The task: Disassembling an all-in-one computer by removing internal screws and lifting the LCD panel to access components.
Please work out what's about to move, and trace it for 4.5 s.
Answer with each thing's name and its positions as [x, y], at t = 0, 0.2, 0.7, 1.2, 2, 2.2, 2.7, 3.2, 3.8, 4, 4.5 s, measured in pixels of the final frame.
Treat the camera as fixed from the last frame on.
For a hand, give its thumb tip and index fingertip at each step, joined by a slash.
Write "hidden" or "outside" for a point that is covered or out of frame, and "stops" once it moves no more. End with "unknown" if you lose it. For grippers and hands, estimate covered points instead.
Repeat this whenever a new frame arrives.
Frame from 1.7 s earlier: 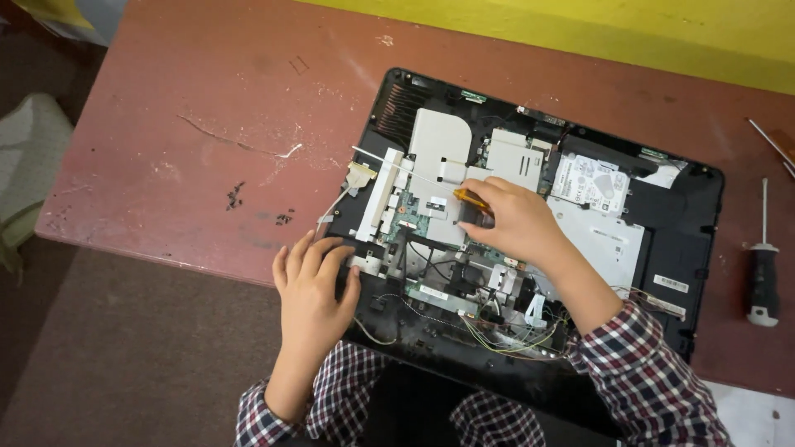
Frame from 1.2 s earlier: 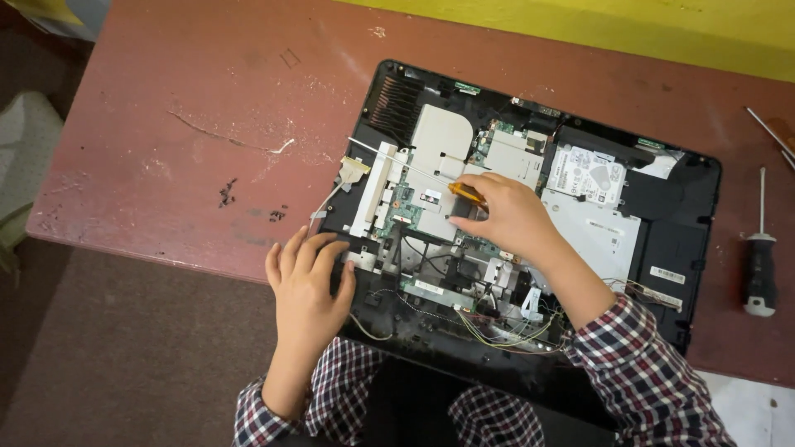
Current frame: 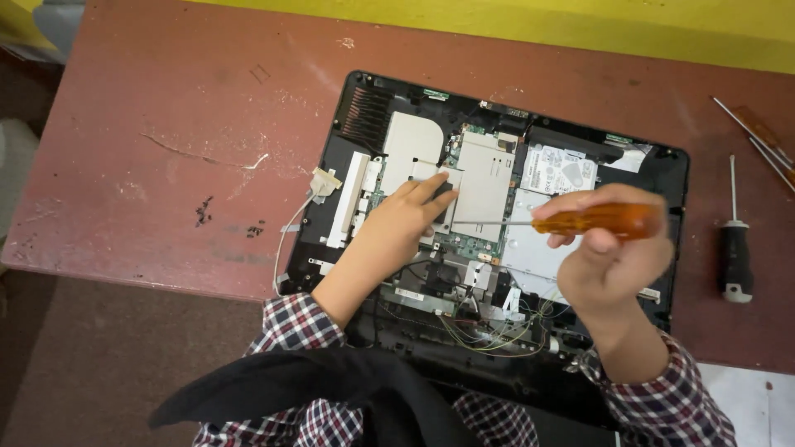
screwdriver with translucent orange handle: [547, 223] [542, 226] [535, 224] [538, 219] [473, 211] [489, 220] [475, 210] [483, 212] [474, 218] [473, 228] [486, 223]
left hand: [410, 222]/[452, 189] [413, 221]/[453, 190] [412, 223]/[452, 192] [410, 223]/[451, 193] [417, 225]/[451, 192] [420, 228]/[450, 188] [468, 213]/[468, 214] [486, 227]/[474, 204] [468, 220]/[490, 205] [474, 233]/[498, 187] [489, 240]/[496, 189]
right hand: [610, 240]/[575, 198] [605, 236]/[586, 197] [600, 230]/[580, 195] [600, 216]/[589, 188] [490, 214]/[492, 160] [529, 208]/[525, 180] [501, 238]/[489, 163] [492, 212]/[514, 129] [503, 258]/[486, 188] [476, 209]/[546, 226] [473, 205]/[564, 219]

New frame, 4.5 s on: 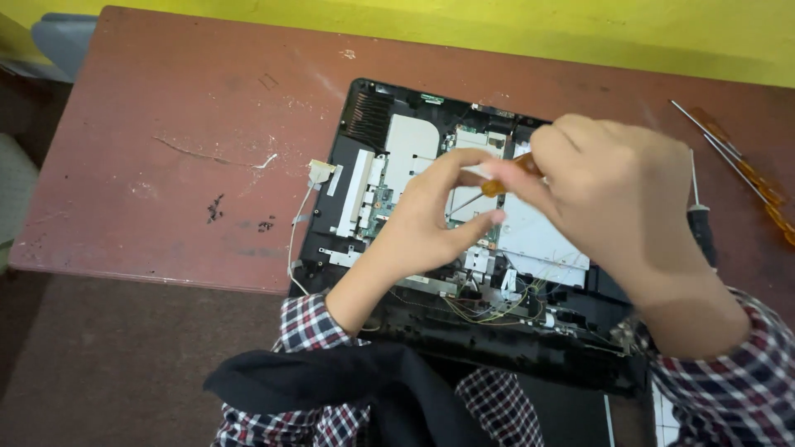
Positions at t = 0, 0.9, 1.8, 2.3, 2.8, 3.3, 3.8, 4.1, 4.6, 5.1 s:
screwdriver with translucent orange handle: [494, 187] [500, 180] [529, 167] [525, 176] [521, 177] [516, 178] [507, 185] [474, 203] [458, 133] [468, 137]
left hand: [496, 204]/[500, 161] [497, 199]/[510, 176] [428, 202]/[456, 186] [426, 206]/[451, 191] [426, 206]/[451, 191] [421, 208]/[449, 191] [423, 208]/[449, 193] [425, 212]/[452, 193] [456, 211]/[471, 188] [449, 191]/[464, 184]
right hand: [483, 173]/[559, 180] [522, 175]/[540, 171] [551, 126]/[575, 134] [546, 139]/[567, 142] [541, 146]/[559, 146] [538, 151]/[554, 146] [533, 178]/[530, 164] [515, 191]/[460, 185] [456, 202]/[478, 220] [460, 194]/[458, 205]

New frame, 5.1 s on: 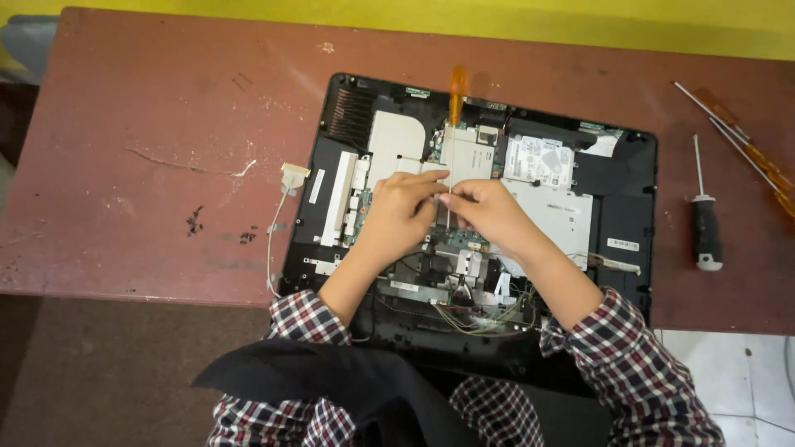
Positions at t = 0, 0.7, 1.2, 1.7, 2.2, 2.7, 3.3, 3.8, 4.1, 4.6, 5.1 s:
screwdriver with translucent orange handle: [453, 137] [461, 166] [488, 198] [484, 199] [470, 188] [453, 189] [455, 189] [455, 190] [457, 193] [454, 192] [467, 203]
left hand: [434, 198]/[450, 188] [432, 200]/[455, 200] [396, 209]/[427, 196] [394, 213]/[425, 198] [396, 213]/[426, 198] [429, 219]/[422, 212] [439, 221]/[422, 212] [440, 221]/[416, 220] [440, 221]/[418, 217] [440, 220]/[417, 219] [465, 219]/[461, 191]
right hand: [447, 199]/[446, 209] [507, 185]/[563, 63] [514, 160]/[500, 165] [507, 170]/[496, 169] [489, 152]/[479, 159] [461, 162]/[460, 165] [468, 165]/[467, 161] [470, 164]/[466, 163] [473, 175]/[468, 171] [464, 179]/[454, 157] [433, 185]/[540, 200]

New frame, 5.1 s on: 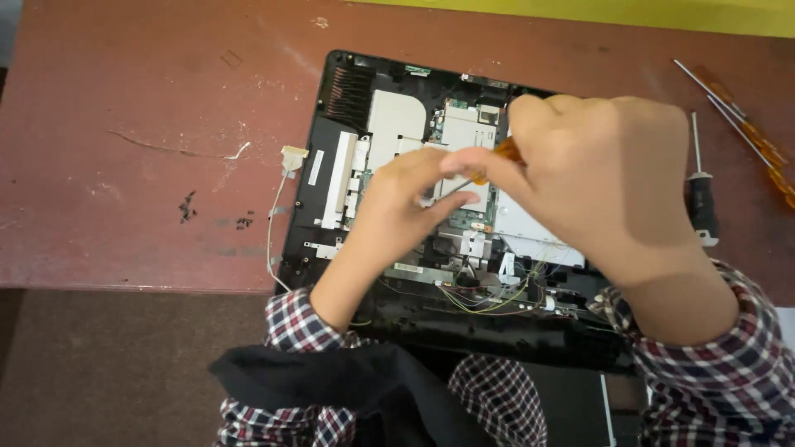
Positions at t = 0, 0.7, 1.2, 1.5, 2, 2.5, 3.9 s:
screwdriver with translucent orange handle: [479, 176] [481, 168] [476, 178] [467, 193] [465, 196] [469, 170] [488, 159]
left hand: [473, 195]/[470, 166] [462, 176]/[457, 188] [458, 179]/[469, 180] [483, 203]/[473, 173] [478, 195]/[474, 172] [457, 173]/[478, 148] [435, 260]/[411, 214]
right hand: [444, 158]/[556, 171] [519, 184]/[482, 133] [540, 168]/[481, 148] [441, 148]/[528, 160] [441, 171]/[524, 175] [455, 162]/[526, 161] [494, 143]/[504, 146]

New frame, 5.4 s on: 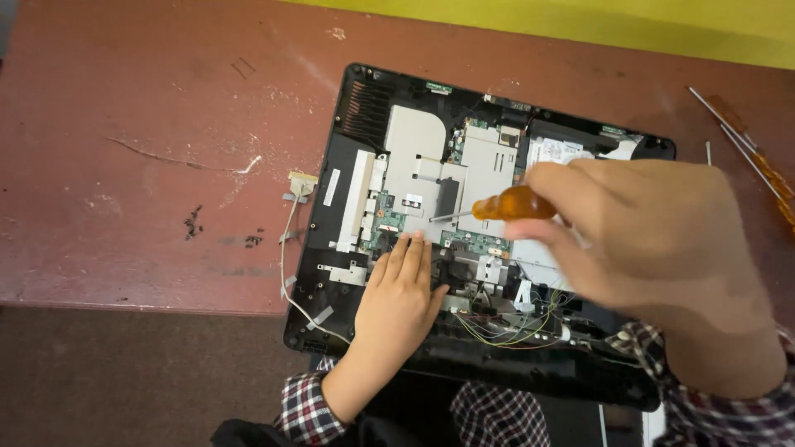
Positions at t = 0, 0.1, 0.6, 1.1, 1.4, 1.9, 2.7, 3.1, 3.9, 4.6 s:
screwdriver with translucent orange handle: [489, 209] [488, 215] [458, 226] [459, 205] [482, 209] [488, 193] [477, 204] [497, 216] [493, 211] [486, 200]
left hand: [447, 286]/[427, 240] [447, 287]/[427, 241] [444, 283]/[423, 238] [450, 275]/[428, 220] [463, 214]/[482, 198] [486, 232]/[490, 188] [476, 236]/[480, 205] [478, 211]/[498, 204] [477, 214]/[482, 212] [473, 202]/[485, 219]
right hand: [503, 216]/[546, 216] [476, 215]/[580, 237] [488, 225]/[431, 227] [442, 200]/[541, 220] [469, 212]/[517, 191] [465, 184]/[529, 195] [457, 204]/[528, 214] [587, 229]/[513, 185] [524, 207]/[520, 210] [509, 189]/[536, 217]

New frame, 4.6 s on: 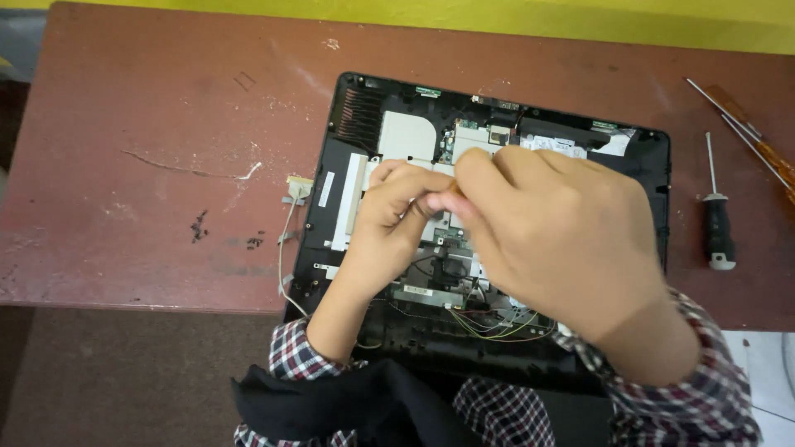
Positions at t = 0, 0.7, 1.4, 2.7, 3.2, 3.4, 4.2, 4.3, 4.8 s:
screwdriver with translucent orange handle: [452, 189] [481, 167] [537, 102] [501, 116] [504, 128] [503, 108] [461, 113] [474, 133] [469, 133]
left hand: [443, 192]/[456, 207] [445, 187]/[454, 159] [430, 229]/[449, 195] [430, 233]/[449, 197] [428, 237]/[447, 198] stops
right hand: [470, 176]/[495, 201] [498, 166]/[490, 138] [569, 94]/[594, 63] [529, 120]/[542, 71] [505, 112]/[609, 123] [554, 97]/[526, 36] [508, 97]/[475, 102] [481, 123]/[520, 120] [508, 134]/[461, 127]

